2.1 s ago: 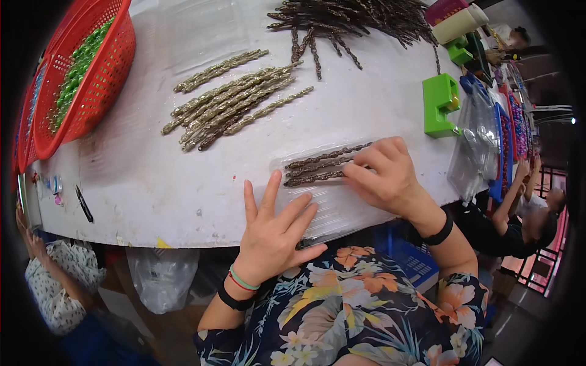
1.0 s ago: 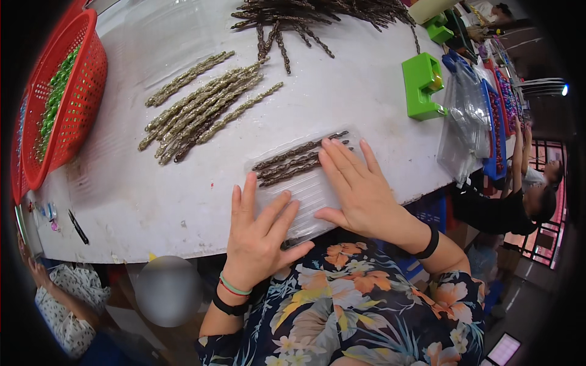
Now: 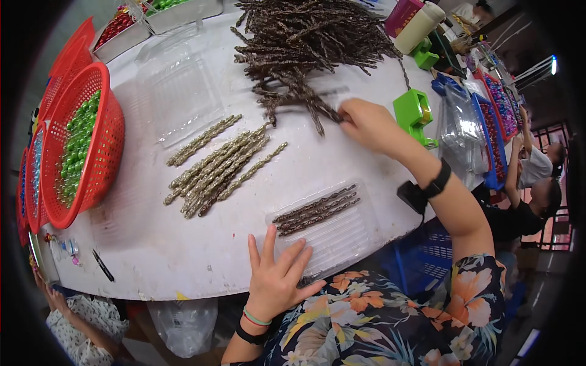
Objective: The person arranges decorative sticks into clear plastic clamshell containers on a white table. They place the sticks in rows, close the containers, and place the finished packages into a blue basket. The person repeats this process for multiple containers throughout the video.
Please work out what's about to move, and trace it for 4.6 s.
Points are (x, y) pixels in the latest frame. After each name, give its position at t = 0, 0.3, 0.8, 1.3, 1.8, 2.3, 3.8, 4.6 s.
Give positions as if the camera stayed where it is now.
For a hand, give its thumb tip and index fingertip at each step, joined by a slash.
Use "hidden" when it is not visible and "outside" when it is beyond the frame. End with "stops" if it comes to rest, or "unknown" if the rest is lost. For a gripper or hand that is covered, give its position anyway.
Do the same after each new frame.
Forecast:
bunch of brown twisted sticks: (307, 99) (330, 141) (326, 132) stops
brown twisted stick: hidden hidden (384, 148) (313, 235) (309, 236) (319, 227) stops
brown twisted stick: hidden hidden hidden (262, 176) (262, 176) (284, 166) (318, 227) (318, 227)
brown twisted stick: hidden (308, 153) (308, 153) (308, 153) (308, 153) (308, 153) (308, 153) (318, 238)
right hand: (347, 124)/(345, 118) (382, 150)/(381, 142) (379, 155)/(375, 143) (335, 234)/(325, 226) (331, 235)/(329, 231) (289, 166)/(291, 158) (338, 167)/(340, 161) (357, 228)/(360, 223)

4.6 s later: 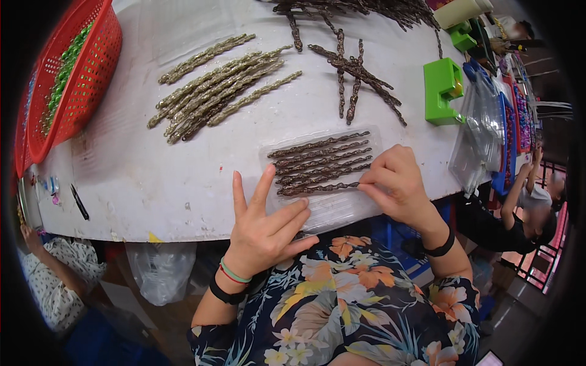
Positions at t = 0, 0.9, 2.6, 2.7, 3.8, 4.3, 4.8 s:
brown twisted stick: (320, 188) (322, 168) hidden hidden hidden hidden hidden
gold glitter twisted stick: (255, 96) (255, 96) (283, 168) (288, 175) (289, 183) stops
left hand: (312, 238)/(300, 214) (311, 238)/(299, 215) (288, 237)/(227, 174) (288, 236)/(227, 174) (287, 233)/(250, 189) stops
right hand: (363, 187)/(368, 182) (374, 162)/(377, 158) (332, 143)/(330, 138) (339, 152)/(337, 147) (326, 164)/(322, 159) (273, 164)/(250, 152) (272, 91)/(266, 79)

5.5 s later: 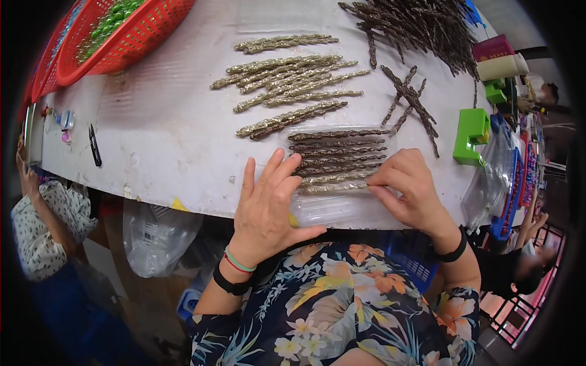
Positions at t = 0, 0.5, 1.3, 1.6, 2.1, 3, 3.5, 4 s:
brown twisted stick: (298, 121) (298, 121) (392, 99) (400, 124) (393, 121) stops
gold glitter twisted stick: hidden hidden (313, 99) (313, 99) (341, 160) (341, 191) stops
gold glitter twisted stick: (284, 118) (284, 118) (284, 118) (284, 118) (284, 118) (290, 112) (356, 195) (341, 199)
right hand: (374, 189)/(376, 184) (362, 158)/(363, 151) (413, 117)/(419, 113) (395, 108)/(397, 103) (400, 154)/(402, 148) (339, 109)/(342, 103) (410, 192)/(414, 188) (382, 180)/(386, 179)

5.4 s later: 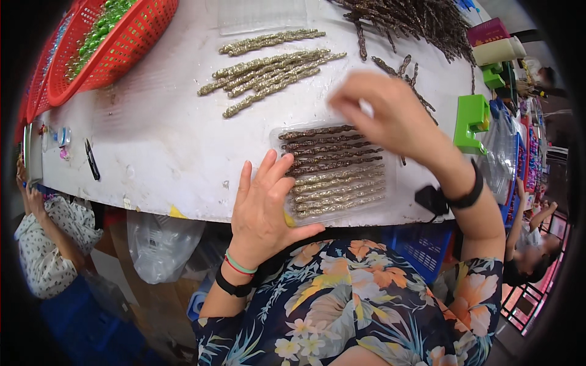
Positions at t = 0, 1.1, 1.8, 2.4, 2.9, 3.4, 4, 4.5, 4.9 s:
clear plastic ridged tray: (335, 172) (335, 172) (335, 172) (329, 168) (343, 170) (398, 195) stops
brown twisted stick: (336, 155) (336, 155) (336, 155) (332, 153) (340, 155) (386, 168) stops
brown twisted stick: (337, 161) (337, 161) (337, 161) (334, 159) (341, 163) (385, 176) stops
brown twisted stick: (338, 167) (338, 167) (338, 167) (335, 165) (343, 169) (385, 183) stops
gold glitter twisted stick: (339, 174) (339, 174) (339, 174) (333, 172) (343, 177) (386, 192) stops
gold glitter twisted stick: (340, 181) (340, 181) (336, 181) (333, 180) (346, 183) (386, 199) stops
gold glitter twisted stick: (341, 189) (341, 189) (341, 189) (332, 189) (345, 190) (386, 206) stops
gold glitter twisted stick: (342, 198) (342, 198) (342, 198) (333, 198) (349, 197) (389, 214) stops
gold glitter twisted stick: (342, 206) (342, 206) (342, 206) (332, 206) (351, 203) (392, 223) stops
gold glitter twisted stick: (270, 91) (335, 207) (333, 179) (328, 184) hidden hidden hidden hidden hidden
stack of clear plastic lids: (497, 154) (497, 154) (497, 154) (497, 154) (497, 154) (497, 154) (517, 158) (501, 228) (491, 198)
left hand: (320, 224)/(292, 181) (319, 219)/(292, 178) (322, 219)/(291, 176) (314, 215)/(290, 175) (309, 218)/(284, 178) (322, 221)/(315, 179) (346, 217)/(362, 180) (472, 269)/(512, 208) (460, 234)/(496, 199)
right hand: (341, 112)/(340, 106) (377, 192)/(381, 188) (381, 170)/(382, 165) (360, 198)/(360, 192) (438, 188)/(439, 186) (482, 195)/(491, 191) (511, 173)/(515, 175) (507, 244)/(502, 239) (497, 240)/(491, 234)

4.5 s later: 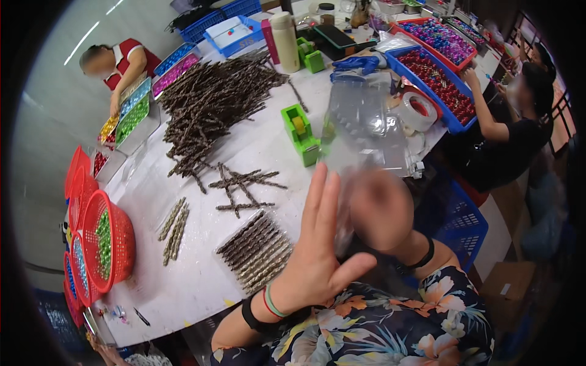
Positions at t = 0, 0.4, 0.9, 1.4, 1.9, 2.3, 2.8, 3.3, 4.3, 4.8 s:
stack of clear plastic lids: (346, 197) (333, 178) (327, 188) (316, 176) (301, 167) (294, 167) (289, 166) (298, 167) (294, 167) (286, 104)
left hand: (367, 257)/(322, 174) (327, 239)/(307, 188) (329, 239)/(305, 185) (309, 236)/(302, 190) (275, 218)/(271, 182) (269, 217)/(262, 185) (243, 215)/(239, 187) (262, 222)/(276, 184) (267, 207)/(271, 175) (253, 176)/(250, 155)
right hand: (358, 205)/(351, 206) (327, 222)/(328, 220) (323, 208)/(320, 208) (313, 203)/(317, 209) (286, 204)/(301, 207) (281, 215)/(296, 215) (284, 223)/(294, 224) (288, 214)/(292, 214) (286, 202)/(302, 209) (257, 172)/(273, 167)

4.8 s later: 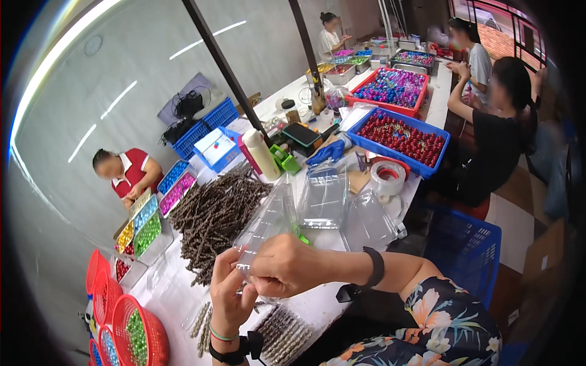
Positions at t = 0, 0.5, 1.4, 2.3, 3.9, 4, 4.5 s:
stack of clear plastic lids: (270, 224) (272, 205) (340, 235) (299, 235) (309, 246) (307, 236) (303, 243)
clear plastic lid: hidden hidden hidden hidden (262, 219) (255, 214) (247, 214)
left hand: (258, 282)/(252, 267) (236, 242)/(236, 233) (232, 206)/(228, 208) (300, 261)/(289, 217) (254, 234)/(244, 212) (236, 222)/(222, 211) (305, 266)/(290, 225)
right hand: (258, 280)/(268, 275) (261, 250)/(270, 249) (353, 221)/(352, 233) (304, 245)/(302, 257) (308, 248)/(311, 252) (317, 241)/(319, 246) (309, 243)/(305, 253)

